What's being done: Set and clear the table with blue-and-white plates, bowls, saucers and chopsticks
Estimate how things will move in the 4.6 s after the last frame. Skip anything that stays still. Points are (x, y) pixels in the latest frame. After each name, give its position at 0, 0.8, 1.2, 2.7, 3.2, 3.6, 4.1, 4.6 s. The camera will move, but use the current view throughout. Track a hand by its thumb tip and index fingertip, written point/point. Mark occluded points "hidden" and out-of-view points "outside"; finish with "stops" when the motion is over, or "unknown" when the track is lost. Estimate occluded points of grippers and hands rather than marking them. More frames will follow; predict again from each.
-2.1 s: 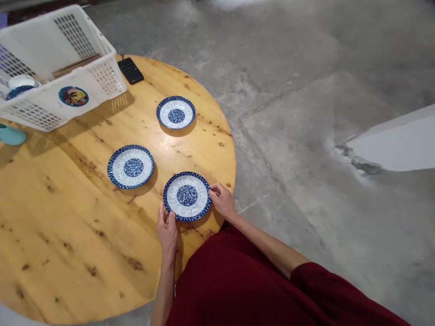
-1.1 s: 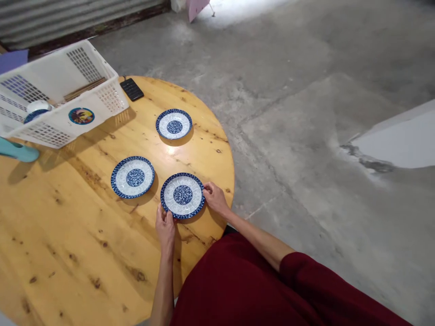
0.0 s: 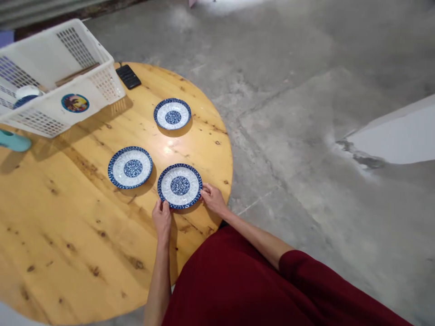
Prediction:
blue-and-white patterned plate: (130, 168) (130, 168) (130, 168) (106, 165) (117, 180) (129, 198) (143, 219) (181, 265)
left hand: (168, 201)/(170, 200) (166, 201)/(169, 201) (166, 200)/(168, 201) (107, 181)/(103, 179) unknown
right hand: (201, 193)/(197, 190) (200, 193)/(196, 191) (200, 193)/(195, 190) (213, 189)/(212, 185) (215, 189)/(214, 186) (216, 188)/(215, 185) (195, 210)/(189, 203) (203, 250)/(202, 249)

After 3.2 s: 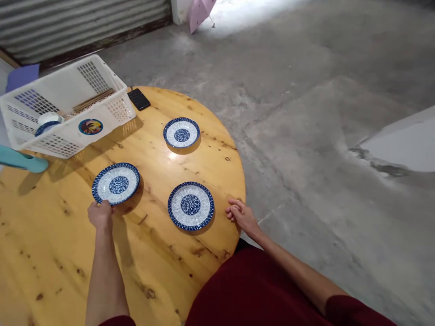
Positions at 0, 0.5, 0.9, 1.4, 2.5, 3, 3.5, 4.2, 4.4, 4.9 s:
blue-and-white patterned plate: (130, 202) (143, 222) (159, 247) (202, 304) outside outside outside outside (97, 325) (99, 312)
right hand: (230, 208)/(228, 203) (232, 208)/(230, 203) (214, 236)/(205, 226) (225, 281)/(222, 279) (284, 295)/(279, 294) outside outside outside outside outside

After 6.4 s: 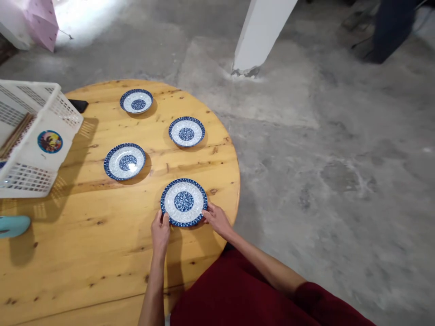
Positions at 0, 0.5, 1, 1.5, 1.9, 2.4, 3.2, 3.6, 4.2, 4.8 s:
left hand: (168, 212)/(170, 210) (166, 215)/(167, 210) (167, 215)/(169, 212) (166, 217)/(168, 215) (165, 217)/(166, 214) (141, 227)/(141, 223) (132, 231)/(133, 226) (132, 231)/(132, 226) (133, 231)/(134, 226) (170, 222)/(173, 225)
right hand: (202, 211)/(201, 211) (200, 213)/(198, 213) (202, 213)/(200, 212) (202, 214)/(200, 214) (200, 214)/(197, 213) (206, 190)/(205, 190) (194, 143)/(194, 143) (194, 146)/(194, 145) (202, 168)/(204, 171) (203, 210)/(200, 206)

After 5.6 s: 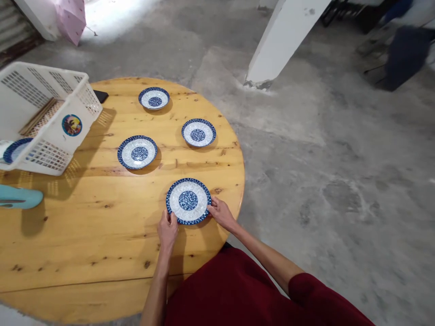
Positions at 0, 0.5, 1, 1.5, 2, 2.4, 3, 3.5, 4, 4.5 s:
blue-and-white patterned plate: (137, 153) (137, 153) (137, 170) (95, 242) (91, 241) (90, 246) (89, 249) (89, 247) (83, 252) (80, 249)
right hand: (207, 208)/(203, 202) (228, 209)/(228, 208) (238, 210)/(240, 207) (182, 239)/(184, 230) (175, 269)/(175, 261) (173, 276)/(172, 268) (175, 281)/(178, 268) (176, 283)/(179, 269) (173, 282)/(177, 269) (174, 279)/(175, 269)

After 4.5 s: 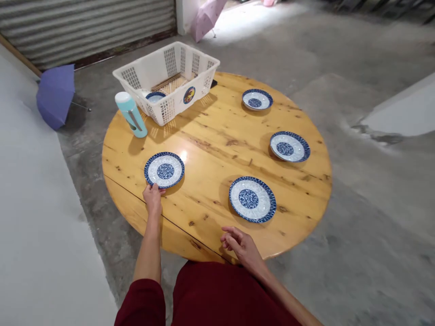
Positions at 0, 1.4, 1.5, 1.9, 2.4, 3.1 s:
left hand: (156, 184)/(157, 186) (159, 183)/(157, 185) (159, 183)/(157, 185) (158, 182)/(157, 184) (157, 180)/(158, 184) (202, 232)/(197, 229)
right hand: (224, 236)/(221, 232) (230, 235)/(223, 228) (230, 236)/(223, 229) (230, 236)/(223, 229) (228, 239)/(220, 231) (254, 254)/(243, 244)

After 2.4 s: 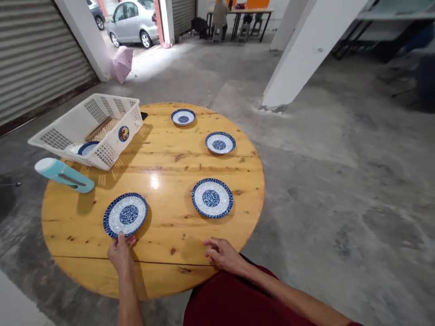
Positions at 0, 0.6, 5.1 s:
left hand: (122, 233)/(125, 236) (184, 261)/(182, 261) (175, 87)/(176, 88)
right hand: (209, 253)/(201, 249) (234, 253)/(223, 249) unknown

